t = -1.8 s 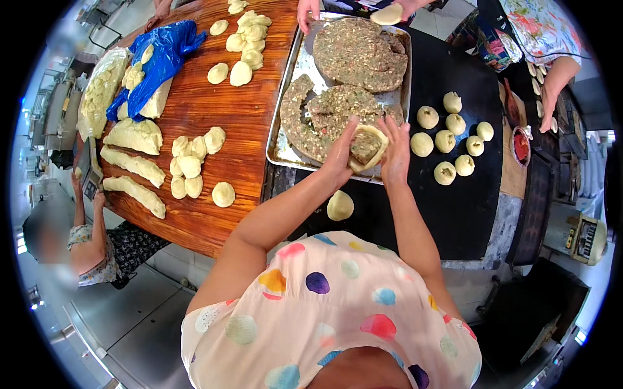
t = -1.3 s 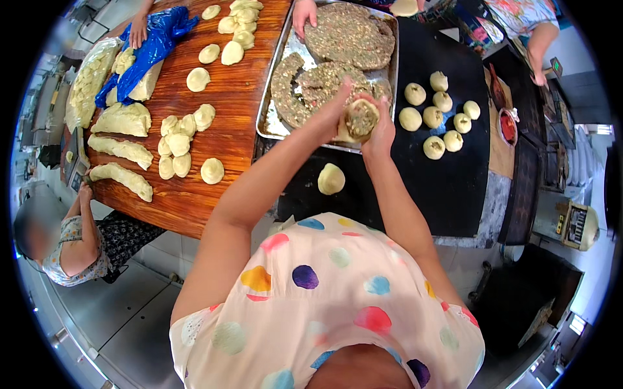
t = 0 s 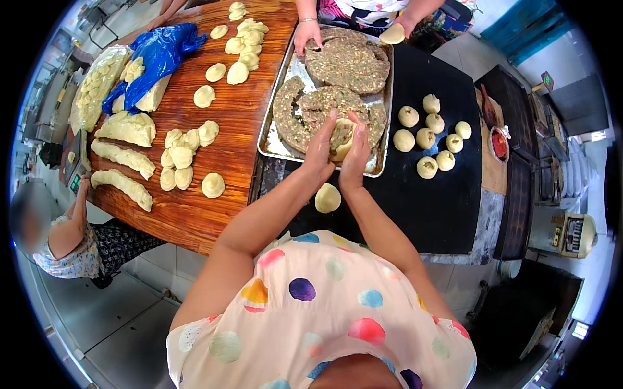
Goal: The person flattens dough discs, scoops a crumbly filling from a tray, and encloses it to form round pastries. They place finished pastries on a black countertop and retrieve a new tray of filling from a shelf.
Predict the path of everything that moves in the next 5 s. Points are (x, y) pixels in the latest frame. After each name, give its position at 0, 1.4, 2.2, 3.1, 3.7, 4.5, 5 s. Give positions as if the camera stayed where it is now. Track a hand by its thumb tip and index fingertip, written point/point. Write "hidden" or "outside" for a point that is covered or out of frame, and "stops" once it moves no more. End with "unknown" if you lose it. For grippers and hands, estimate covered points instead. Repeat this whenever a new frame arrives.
round filled dough pastry: (342, 139) (343, 134) (349, 132) (364, 161) (372, 163) (372, 162) (359, 164)
left hand: (330, 111)/(348, 119) (316, 100)/(345, 116) (358, 126)/(362, 115) (377, 180)/(383, 152) (380, 177)/(389, 153) (365, 101)/(389, 122) (346, 126)/(380, 131)
right hand: (373, 123)/(355, 115) (374, 115)/(340, 113) (335, 151)/(368, 105) (347, 191)/(371, 129) (359, 181)/(376, 148) (369, 159)/(379, 153) (356, 166)/(368, 161)

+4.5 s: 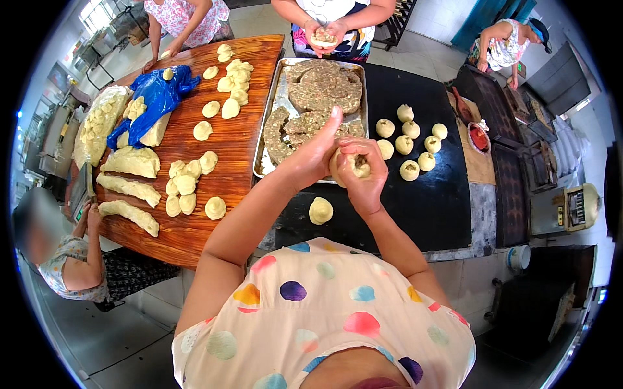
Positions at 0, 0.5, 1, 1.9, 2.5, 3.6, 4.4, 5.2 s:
round filled dough pastry: (350, 166) (339, 171) (331, 167) (342, 174) (332, 188) (366, 179) (445, 163) (445, 163)
round pale dough pastry: (320, 211) (320, 211) (320, 211) (320, 211) (320, 211) (320, 211) (320, 211) (360, 207)
left hand: (330, 110)/(356, 127) (320, 135)/(349, 136) (312, 142)/(341, 141) (336, 145)/(351, 152) (327, 155)/(348, 164) (364, 155)/(378, 163) (296, 207)/(290, 204) (347, 221)/(347, 220)
right hand: (340, 157)/(347, 149) (329, 162)/(338, 156) (321, 166)/(330, 153) (323, 176)/(329, 142) (330, 180)/(346, 149) (384, 163)/(379, 164) (438, 184)/(440, 180) (373, 194)/(381, 191)

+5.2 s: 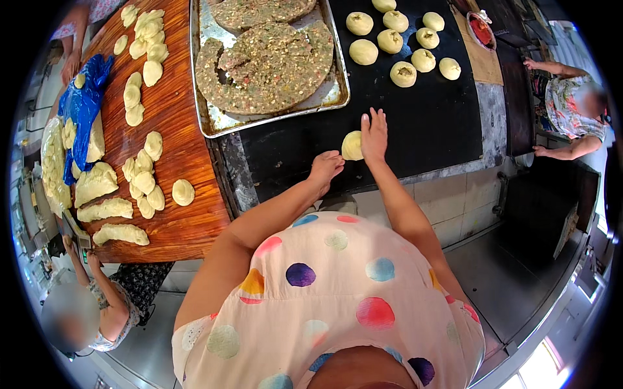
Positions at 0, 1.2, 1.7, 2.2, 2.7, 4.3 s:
round pale dough pastry: (353, 146) (364, 146) (356, 146) (353, 153) (247, 161) (190, 155)
left hand: (341, 156)/(340, 154) (284, 171)/(294, 171) (315, 170)/(321, 169) (327, 156)/(331, 157) (241, 151)/(253, 144) (193, 150)/(208, 142)
right hand: (365, 119)/(374, 110) (333, 122)/(352, 105) (370, 133)/(382, 121) (357, 149)/(366, 144) (256, 80)/(260, 76) (210, 41)/(224, 41)

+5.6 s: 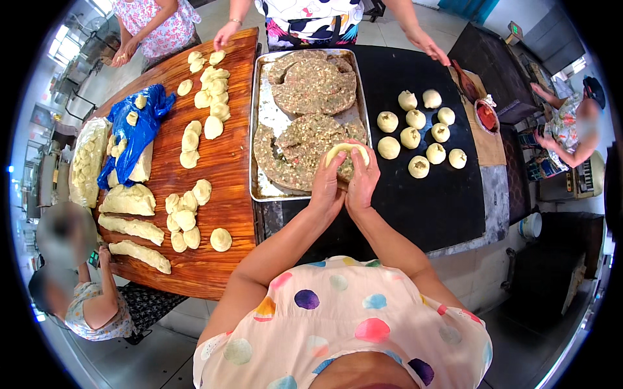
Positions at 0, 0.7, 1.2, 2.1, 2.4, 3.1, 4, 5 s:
round pale dough pastry: (348, 159) (348, 162) (349, 164) (331, 167) (334, 156) (344, 160) (348, 162) (335, 165)
handful of crumbly filling: (347, 166) (349, 164) (350, 162) hidden hidden (347, 154) (349, 159) (336, 163)
left hand: (342, 153)/(343, 147) (336, 153)/(349, 160) (340, 146)/(353, 146) (309, 148)/(327, 155) (318, 148)/(328, 146) (322, 144)/(337, 145) (342, 156)/(344, 149) (322, 147)/(335, 139)
right hand: (355, 150)/(350, 144) (344, 156)/(341, 156) (364, 144)/(352, 142) (322, 157)/(321, 154) (330, 149)/(328, 145) (360, 139)/(346, 139) (362, 135)/(347, 140) (357, 142)/(341, 143)

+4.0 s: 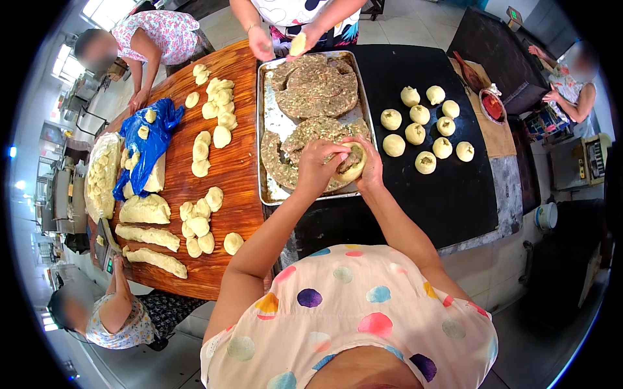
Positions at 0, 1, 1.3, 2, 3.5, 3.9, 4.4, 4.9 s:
round pale dough pastry: (350, 161) (335, 171) (328, 182) (329, 179) (357, 236) (372, 235) (362, 242) (349, 238)
handful of crumbly filling: (351, 159) (337, 163) (333, 175) (336, 169) hidden hidden hidden hidden
left hand: (344, 157)/(345, 149) (322, 148)/(336, 141) (325, 160)/(333, 158) (326, 151)/(334, 143) (343, 175)/(363, 172) (304, 162)/(344, 153) (312, 173)/(356, 162) (308, 178)/(348, 165)
right hand: (363, 135)/(348, 140) (356, 142)/(342, 144) (340, 162)/(329, 156) (343, 154)/(332, 150) (354, 191)/(346, 177) (345, 212)/(349, 198) (345, 205)/(356, 205) (349, 200)/(361, 195)

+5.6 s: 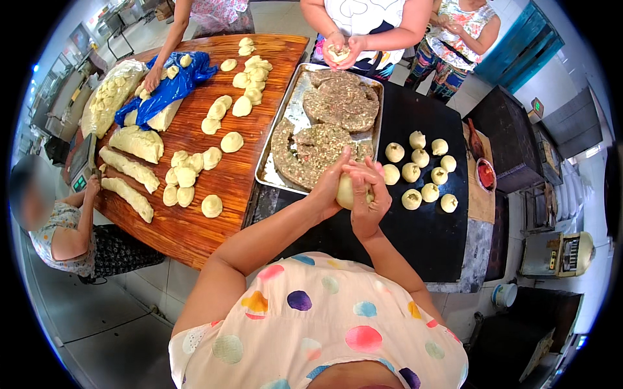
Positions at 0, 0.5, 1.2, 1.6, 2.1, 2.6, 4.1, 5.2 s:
round pale dough pastry: (350, 192) (372, 182) (436, 165) (451, 198) stops
pale dough disc: (211, 205) (211, 205) (211, 205) (211, 205) (220, 210) (297, 213) (355, 245) (359, 243)
left hand: (346, 150)/(370, 164) (379, 142)/(396, 171) (383, 162)/(382, 169) (246, 193)/(247, 195) (212, 202)/(212, 209) (298, 208)/(298, 213) (260, 226)/(265, 224) (284, 212)/(288, 214)
right hand: (357, 178)/(354, 170) (359, 178)/(373, 152) (449, 168)/(437, 164) (462, 187)/(462, 184) (409, 220)/(407, 217) (352, 220)/(350, 214) (359, 216)/(378, 210) (368, 241)/(372, 242)

